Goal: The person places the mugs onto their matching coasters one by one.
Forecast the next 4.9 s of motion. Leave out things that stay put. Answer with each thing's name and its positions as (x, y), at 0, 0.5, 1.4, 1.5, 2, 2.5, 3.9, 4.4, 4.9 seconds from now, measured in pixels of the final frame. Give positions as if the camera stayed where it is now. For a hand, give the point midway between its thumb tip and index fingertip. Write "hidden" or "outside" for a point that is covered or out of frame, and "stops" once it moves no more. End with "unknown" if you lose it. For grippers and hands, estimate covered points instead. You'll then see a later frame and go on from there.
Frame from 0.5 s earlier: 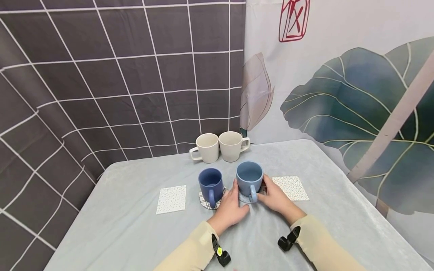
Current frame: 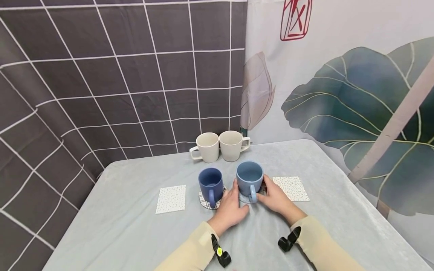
right hand: (258, 185) (258, 184) (257, 184) (257, 184) (256, 184) (256, 185) (284, 182) stops

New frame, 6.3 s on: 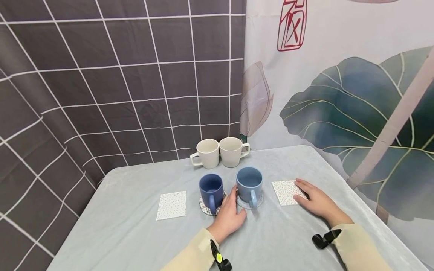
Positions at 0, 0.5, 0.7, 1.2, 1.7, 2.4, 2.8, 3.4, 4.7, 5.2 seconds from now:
right hand: (299, 190) (299, 190) (299, 190) (291, 172) (260, 145) (236, 143) (236, 145) (238, 147) (248, 155) (247, 155)

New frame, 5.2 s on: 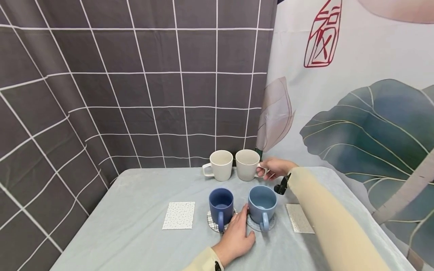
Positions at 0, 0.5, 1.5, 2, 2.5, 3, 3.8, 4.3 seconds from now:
cream ceramic mug: (247, 165) (247, 165) (255, 162) (266, 162) (281, 169) (296, 182) (310, 200) (312, 204)
right hand: (262, 170) (262, 170) (269, 168) (282, 168) (299, 176) (317, 192) (332, 213) (334, 219)

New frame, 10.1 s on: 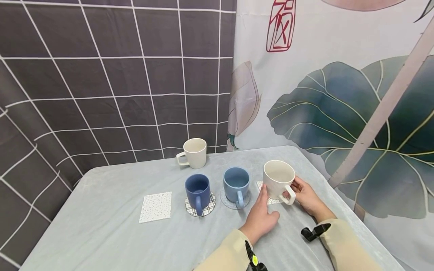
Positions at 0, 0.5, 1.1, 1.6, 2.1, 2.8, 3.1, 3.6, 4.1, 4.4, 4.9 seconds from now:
left hand: (274, 199) (274, 199) (274, 199) (274, 200) (274, 199) (274, 200) (274, 200) (274, 199) (275, 198) (279, 203) (256, 171)

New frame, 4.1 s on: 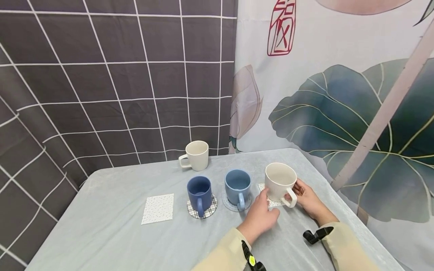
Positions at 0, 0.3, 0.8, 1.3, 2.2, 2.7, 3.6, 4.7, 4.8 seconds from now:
left hand: (277, 200) (280, 205) (256, 173) (204, 163) (172, 201) (172, 202) (177, 158) (188, 160) (189, 161)

